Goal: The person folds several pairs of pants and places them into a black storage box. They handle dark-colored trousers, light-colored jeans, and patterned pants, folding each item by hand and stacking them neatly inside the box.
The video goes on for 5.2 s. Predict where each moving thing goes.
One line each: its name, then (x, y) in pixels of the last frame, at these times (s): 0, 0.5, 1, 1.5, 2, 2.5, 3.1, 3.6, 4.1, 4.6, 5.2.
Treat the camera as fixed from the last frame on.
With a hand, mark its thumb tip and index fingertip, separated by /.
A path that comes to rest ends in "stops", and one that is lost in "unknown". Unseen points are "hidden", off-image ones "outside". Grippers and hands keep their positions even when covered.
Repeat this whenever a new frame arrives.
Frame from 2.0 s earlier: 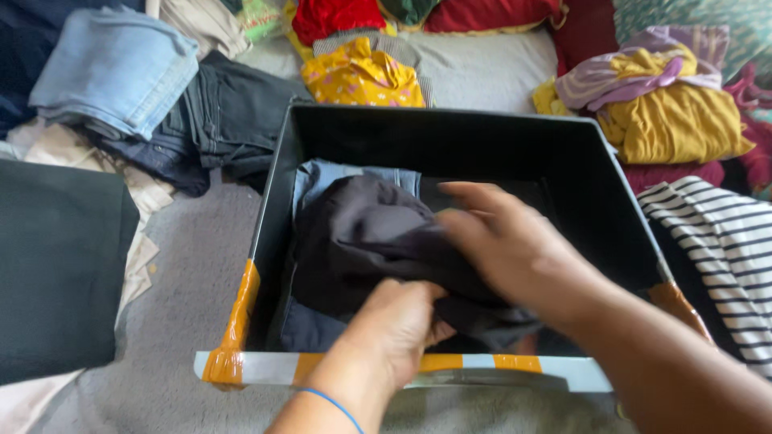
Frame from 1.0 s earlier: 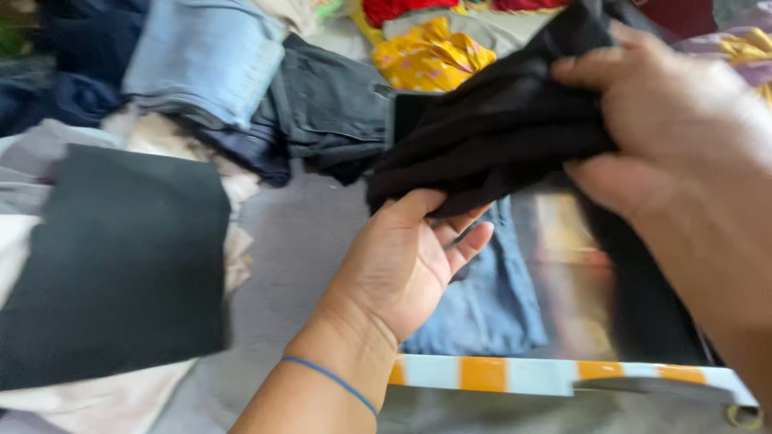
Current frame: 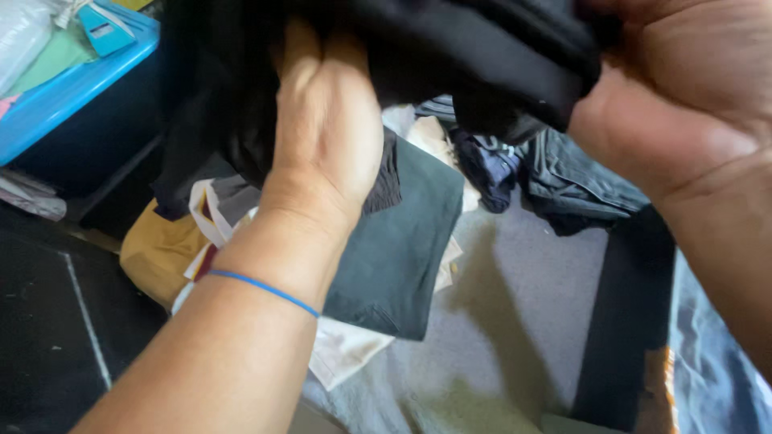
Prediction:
black trousers: (422, 60) (365, 191) (373, 208) (354, 189) (354, 181) (309, 153) (367, 200) (363, 207) (371, 218) (423, 232) (470, 213)
left hand: (354, 79)/(364, 77) (369, 235)/(366, 238) (254, 211)/(276, 248) (273, 220)/(236, 205) (260, 227)/(231, 226) (363, 194)/(362, 187) (276, 170)/(249, 160) (216, 137)/(184, 118) (352, 294)/(366, 229) (402, 293)/(405, 230) (527, 265)/(496, 238)
right hand: outside (505, 213)/(501, 170) (518, 252)/(526, 226) (333, 191)/(361, 183) (307, 192)/(338, 195) (345, 149)/(342, 180) (521, 174)/(505, 178) (627, 173)/(624, 160) (695, 158)/(676, 164) outside/(762, 183) outside

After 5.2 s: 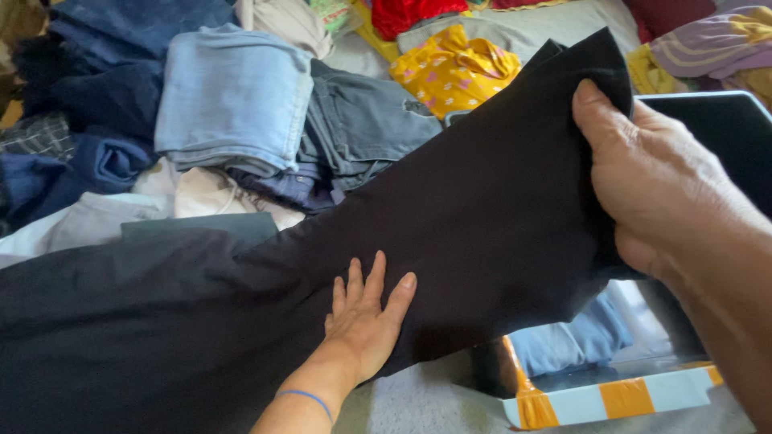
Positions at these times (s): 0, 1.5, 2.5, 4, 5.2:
black trousers: (338, 265) (182, 324) (210, 325) (116, 374) (186, 354)
left hand: (413, 279)/(377, 256) (285, 294)/(280, 259) (298, 276)/(285, 273) (81, 259)/(197, 259) (144, 259)/(137, 258)
right hand: (594, 88)/(567, 110) (440, 262)/(446, 258) (445, 250)/(450, 252) (131, 345)/(149, 294) (299, 286)/(323, 289)

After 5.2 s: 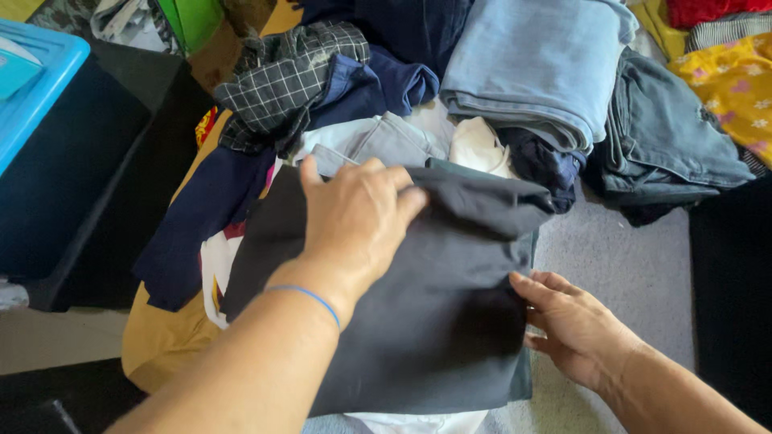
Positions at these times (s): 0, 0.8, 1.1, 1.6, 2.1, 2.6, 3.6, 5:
black trousers: (392, 295) (381, 267) (385, 254) (396, 269) (407, 298) (457, 357) outside outside
left hand: (410, 193)/(396, 188) (434, 270)/(428, 196) (420, 244)/(397, 177) (285, 231)/(243, 250) (204, 289)/(188, 339) (175, 347)/(273, 284) outside outside/(754, 269)
right hand: (514, 271)/(512, 279) (544, 179)/(536, 174) (560, 171)/(567, 169) (495, 277)/(483, 292) (520, 272)/(489, 290) (561, 279)/(513, 290) outside outside

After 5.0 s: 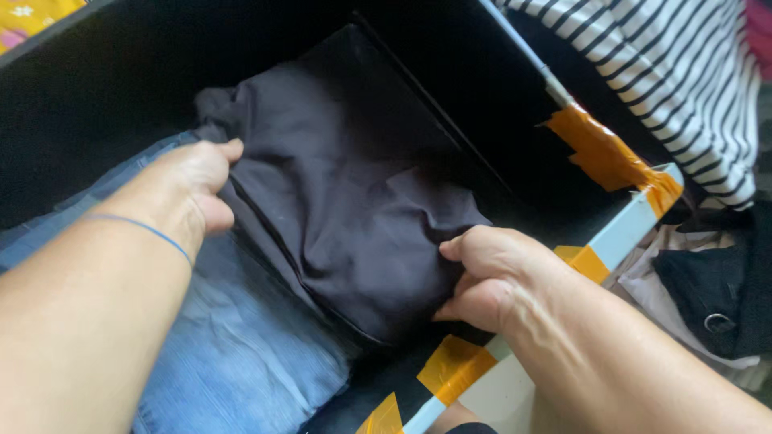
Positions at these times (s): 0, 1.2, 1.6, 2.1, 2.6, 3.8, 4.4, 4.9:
black trousers: (350, 193) (344, 184) (354, 180) (365, 165) (376, 174) (226, 366) stops
left hand: (245, 138)/(253, 167) (301, 169)/(287, 108) (380, 228)/(348, 147) (403, 281)/(384, 209) (381, 288)/(379, 264) outside outside outside
right hand: (446, 243)/(444, 261) (402, 267)/(400, 227) (434, 251)/(423, 183) (415, 240)/(410, 218) (356, 225)/(365, 218) outside outside outside

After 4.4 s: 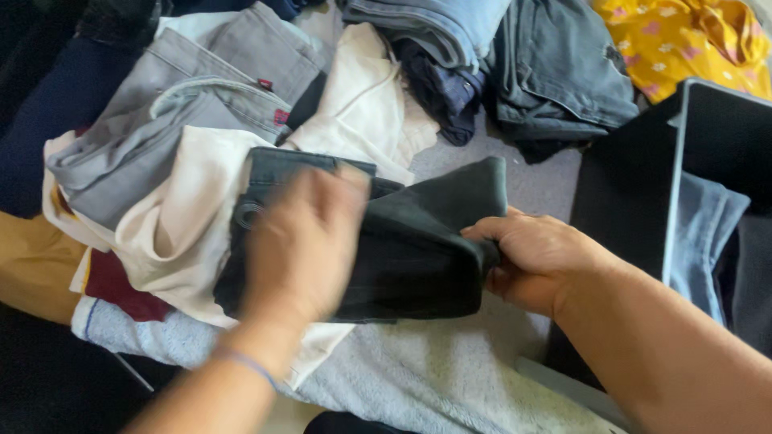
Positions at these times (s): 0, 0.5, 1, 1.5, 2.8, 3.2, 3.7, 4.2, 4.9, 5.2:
dark green-gray jeans: (380, 247) (385, 291) (312, 165) (262, 167) (256, 188) (230, 165) (372, 205) (389, 218) (375, 216) (367, 221)
left hand: (354, 195)/(335, 209) (286, 209)/(248, 178) (26, 80)/(95, 106) (143, 109)/(72, 116) (206, 61)/(182, 72) (466, 147)/(456, 104) (533, 265)/(491, 229) (260, 165)/(242, 130) (255, 104)/(240, 53) (252, 108)/(210, 86)
right hand: (473, 227)/(486, 212) (539, 272)/(521, 250) (570, 220)/(559, 199) (441, 189)/(426, 183) (384, 161)/(372, 148) (442, 82)/(401, 108) (676, 188)/(655, 179) (737, 235)/(763, 199) (755, 263)/(771, 236) (754, 260)/(755, 232)

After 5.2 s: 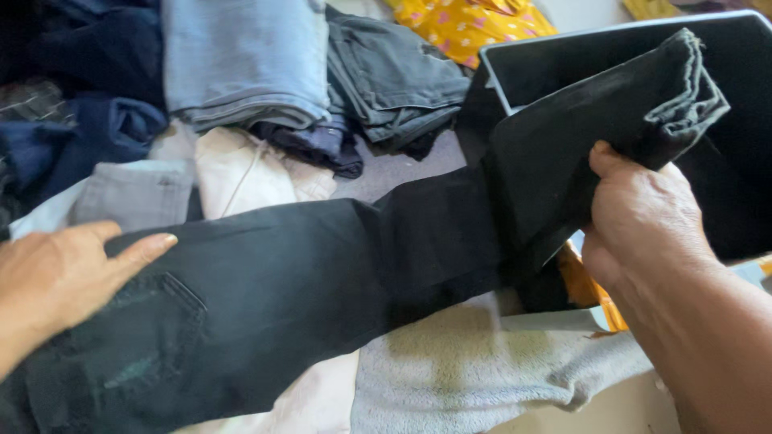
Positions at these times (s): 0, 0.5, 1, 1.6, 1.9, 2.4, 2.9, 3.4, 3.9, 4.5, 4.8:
dark green-gray jeans: (332, 277) (325, 286) (238, 317) (224, 306) (228, 307) (238, 310) (306, 273) (157, 294) (176, 318) (168, 314) (179, 314)
left hand: (165, 243)/(109, 246) (146, 211)/(101, 178) (506, 202)/(483, 208) (321, 297)/(295, 295) (329, 290)/(313, 288) (322, 279)/(311, 275) (402, 266)/(389, 234) (242, 171)/(319, 225) (3, 302)/(37, 307) outside outside
right hand: (604, 146)/(594, 126) (578, 175)/(568, 162) (464, 291)/(454, 250) (472, 258)/(475, 239) (468, 260)/(481, 250) (445, 232)/(453, 239) (538, 157)/(528, 157) (290, 226)/(305, 215) (340, 258)/(362, 251) (312, 241)/(315, 283) (299, 241)/(301, 274)

